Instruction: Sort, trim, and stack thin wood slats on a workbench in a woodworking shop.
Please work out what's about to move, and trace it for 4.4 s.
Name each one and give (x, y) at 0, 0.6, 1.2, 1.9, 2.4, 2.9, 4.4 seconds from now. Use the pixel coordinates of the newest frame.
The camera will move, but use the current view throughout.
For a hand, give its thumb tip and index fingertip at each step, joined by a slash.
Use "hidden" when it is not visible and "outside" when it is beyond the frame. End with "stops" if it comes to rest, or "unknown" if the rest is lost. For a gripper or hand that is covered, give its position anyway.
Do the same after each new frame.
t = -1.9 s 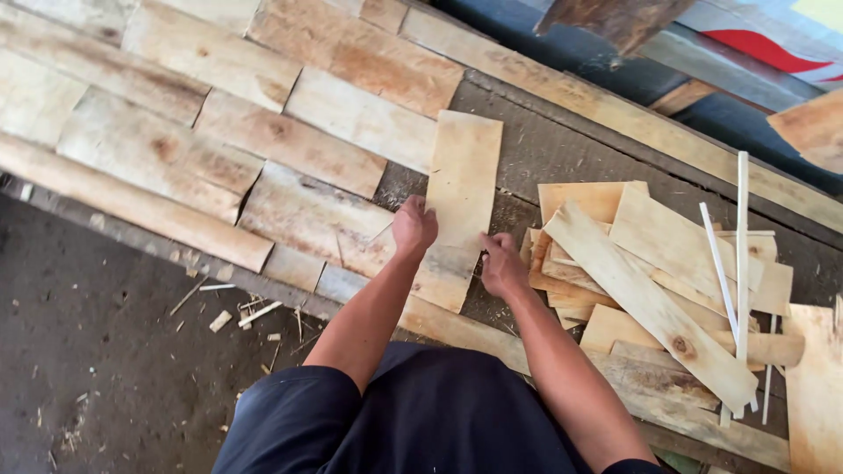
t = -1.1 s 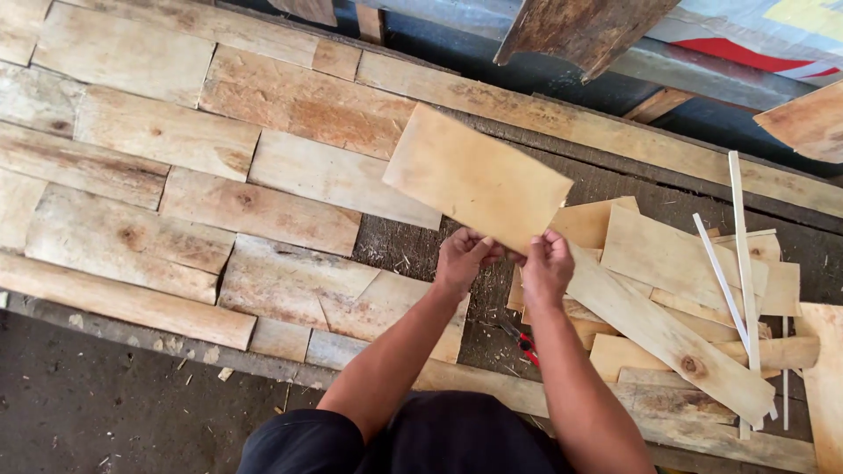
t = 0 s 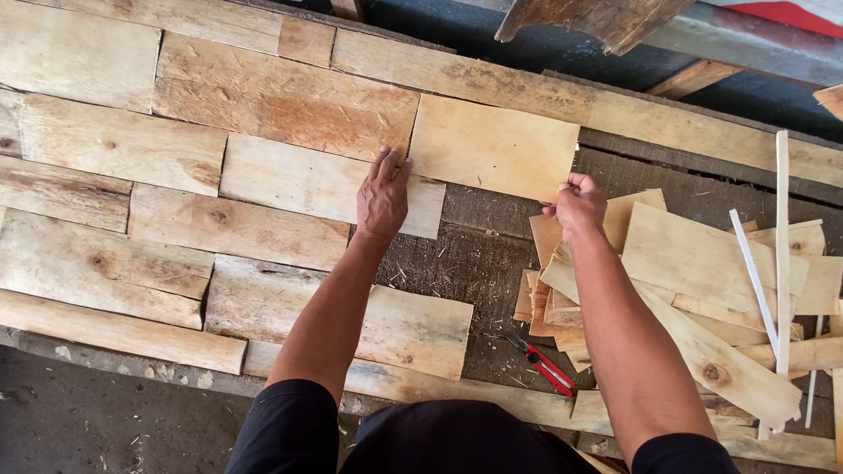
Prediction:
left hand: (402, 178)/(408, 161) (404, 176)/(407, 155) (406, 180)/(407, 160) (405, 180)/(407, 165) (406, 173)/(409, 163) (404, 171)/(408, 158) (479, 126)/(451, 69)
right hand: (561, 183)/(561, 178) (561, 184)/(560, 179) (560, 183)/(560, 180) (559, 184)/(558, 180) (560, 181)/(562, 176) (554, 180)/(565, 175) (550, 172)/(583, 144)

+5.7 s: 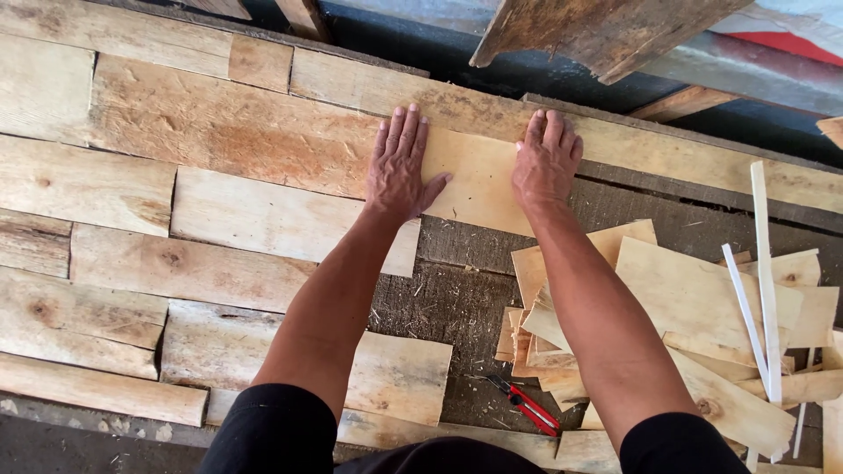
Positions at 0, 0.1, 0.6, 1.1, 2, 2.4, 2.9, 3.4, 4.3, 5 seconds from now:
short yellowish rectangular veneer sheet: (476, 182) (476, 180) (477, 184) (478, 185) (458, 174) (460, 175) (466, 172) (466, 170) stops
left hand: (451, 173)/(421, 114) (451, 172)/(421, 114) (457, 164)/(424, 109) (459, 165)/(424, 104) (421, 169)/(382, 93) (422, 168)/(390, 104) (420, 165)/(389, 106) (410, 144)/(392, 107) (407, 145)/(388, 107) (394, 141)/(368, 97)
right hand: (516, 146)/(542, 110) (514, 147)/(542, 110) (512, 152)/(539, 112) (512, 154)/(539, 114) (507, 157)/(537, 110) (515, 166)/(552, 119) (547, 162)/(564, 156) (546, 163)/(558, 154) (545, 165)/(556, 152) (581, 325)/(596, 312)

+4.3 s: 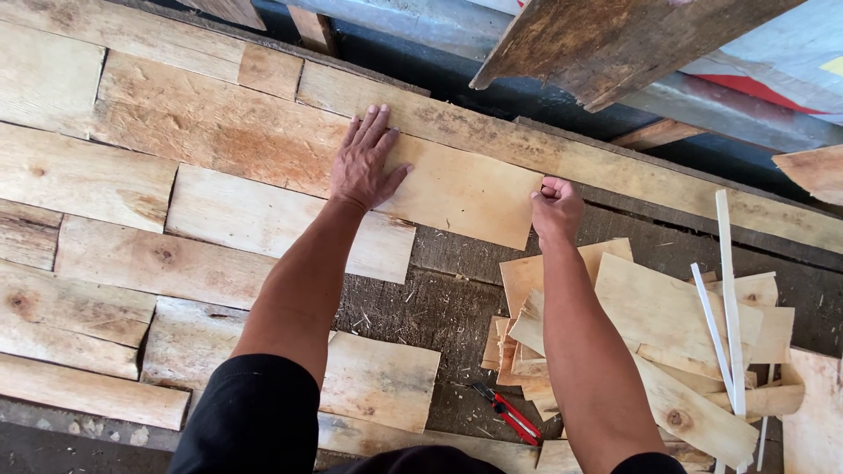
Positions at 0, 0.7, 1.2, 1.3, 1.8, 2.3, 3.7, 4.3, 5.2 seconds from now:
short yellowish rectangular veneer sheet: (460, 191) (445, 204) stops
long pale slat with a dark knot: (637, 386) (637, 386) (637, 386) (637, 386) (637, 386) (637, 386) (637, 386) (637, 386) (609, 365)
left hand: (409, 165)/(393, 129) (397, 161)/(376, 119) (389, 332)/(371, 304) (371, 368)/(356, 345) (290, 350)/(250, 330) (154, 279)/(86, 270) (148, 263)/(60, 245) (121, 264)/(27, 257) (348, 463)/(309, 437)
right hand: (533, 192)/(543, 181) (568, 340)/(582, 328) (546, 420)/(555, 406) (542, 426)/(550, 412) (527, 450)/(536, 433) (401, 379)/(404, 355) (305, 302)/(312, 273) (379, 333)/(381, 304) (586, 383)/(622, 343)

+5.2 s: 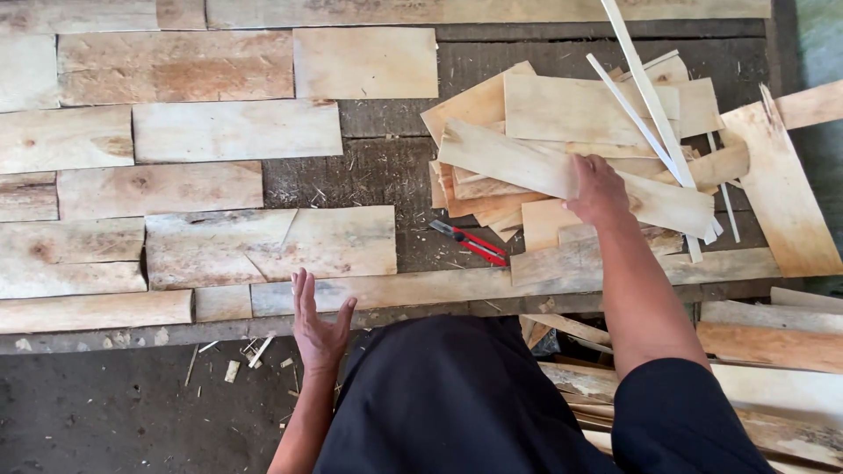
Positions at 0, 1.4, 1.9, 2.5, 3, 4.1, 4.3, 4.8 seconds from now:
long narrow cream wood strip: (648, 92) (618, 76) (601, 118) (633, 131) (609, 170) stops
thin white wood strip: (632, 116) (621, 98) (622, 110) (623, 133) (703, 131) stops
long pale slat with a dark knot: (576, 178) (574, 191) (574, 191) (574, 191) (566, 192) (596, 196) (596, 195) (604, 212)
wide pale veneer sheet: (590, 111) (590, 111) (590, 111) (590, 111) (590, 111) (586, 97) (579, 73) (445, 188)
left hand: (354, 299)/(308, 273) (400, 306)/(369, 283) (419, 296)/(393, 273) (451, 276)/(435, 251) (451, 245)/(456, 235) (446, 196)/(437, 189) (470, 193)/(460, 183) (452, 199)/(444, 188)
right hand: (565, 206)/(580, 155) (653, 161)/(663, 151) (657, 144)/(654, 139) (650, 164)/(672, 134) (575, 229)/(571, 170) (556, 111)/(551, 111) (627, 87)/(612, 77) (534, 132)/(528, 109)

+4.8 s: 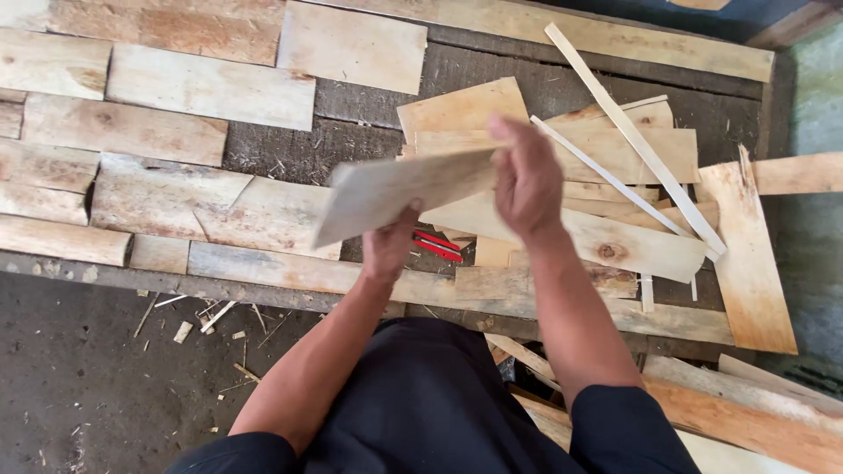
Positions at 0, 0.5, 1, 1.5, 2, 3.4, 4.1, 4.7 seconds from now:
long pale slat with a dark knot: (564, 234) (564, 234) (564, 234) (564, 234) (564, 234) (576, 222) (557, 189) (392, 210)
wide pale veneer sheet: (408, 191) (288, 203) (323, 188) (398, 237) (338, 148) (164, 263) (166, 261) (219, 129)
long beige streaked veneer sheet: (560, 155) (555, 159) (505, 32) (391, 207) (338, 256) (196, 286) (204, 288) (243, 209)
left hand: (417, 204)/(414, 191) (271, 229)/(278, 223) (314, 210)/(331, 203) (356, 209)/(387, 194) (349, 212)/(367, 198) (148, 302)/(183, 269) (155, 299)/(185, 267) (247, 231)/(270, 204)
right hand: (494, 148)/(489, 124) (494, 164)/(491, 129) (551, 36)/(552, 10) (340, 149)/(295, 100) (343, 194)/(323, 147) (515, 218)/(513, 166) (533, 218)/(530, 155) (378, 249)/(390, 163)

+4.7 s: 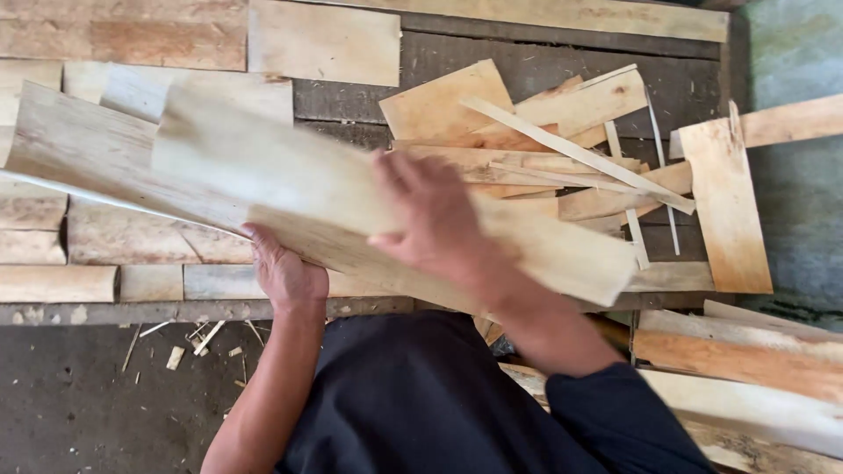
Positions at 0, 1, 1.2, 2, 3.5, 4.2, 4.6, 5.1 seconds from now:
long narrow cream wood strip: (577, 154) (577, 154) (577, 154) (577, 154) (577, 154) (588, 158) (599, 155) (589, 176)
long pale slat with a dark knot: (393, 198) (275, 275) (270, 271) (294, 281) (446, 226) (396, 238) (392, 235) (386, 241)
wide pale veneer sheet: (198, 132) (187, 241) (185, 238) (208, 246) (349, 133) (283, 180) (282, 181) (275, 182)
long beige streaked veneer sheet: (237, 211) (222, 260) (220, 256) (241, 261) (323, 189) (284, 241) stops
broad slat with orange end and split tip: (726, 204) (726, 204) (726, 204) (726, 204) (378, 213) (324, 239) (320, 240) (318, 243)
small tan rectangular veneer piece: (527, 211) (537, 222) (544, 222) (549, 196) stops
narrow brown-stained slat: (514, 167) (514, 167) (514, 167) (514, 167) (514, 167) (524, 155) (538, 142) (560, 206)
left hand: (238, 236)/(256, 207) (179, 278)/(182, 275) (167, 283)/(179, 274) (181, 291)/(196, 273) (373, 200)/(372, 195) (308, 234)/(309, 232) (303, 234)/(306, 235) (301, 237)/(303, 237)
right hand: (378, 240)/(383, 152) (557, 253)/(541, 192) (557, 245)/(548, 190) (679, 195)/(704, 178) (441, 175)/(428, 149) (549, 175)/(552, 137) (569, 154)/(569, 147) (510, 160)/(511, 127)

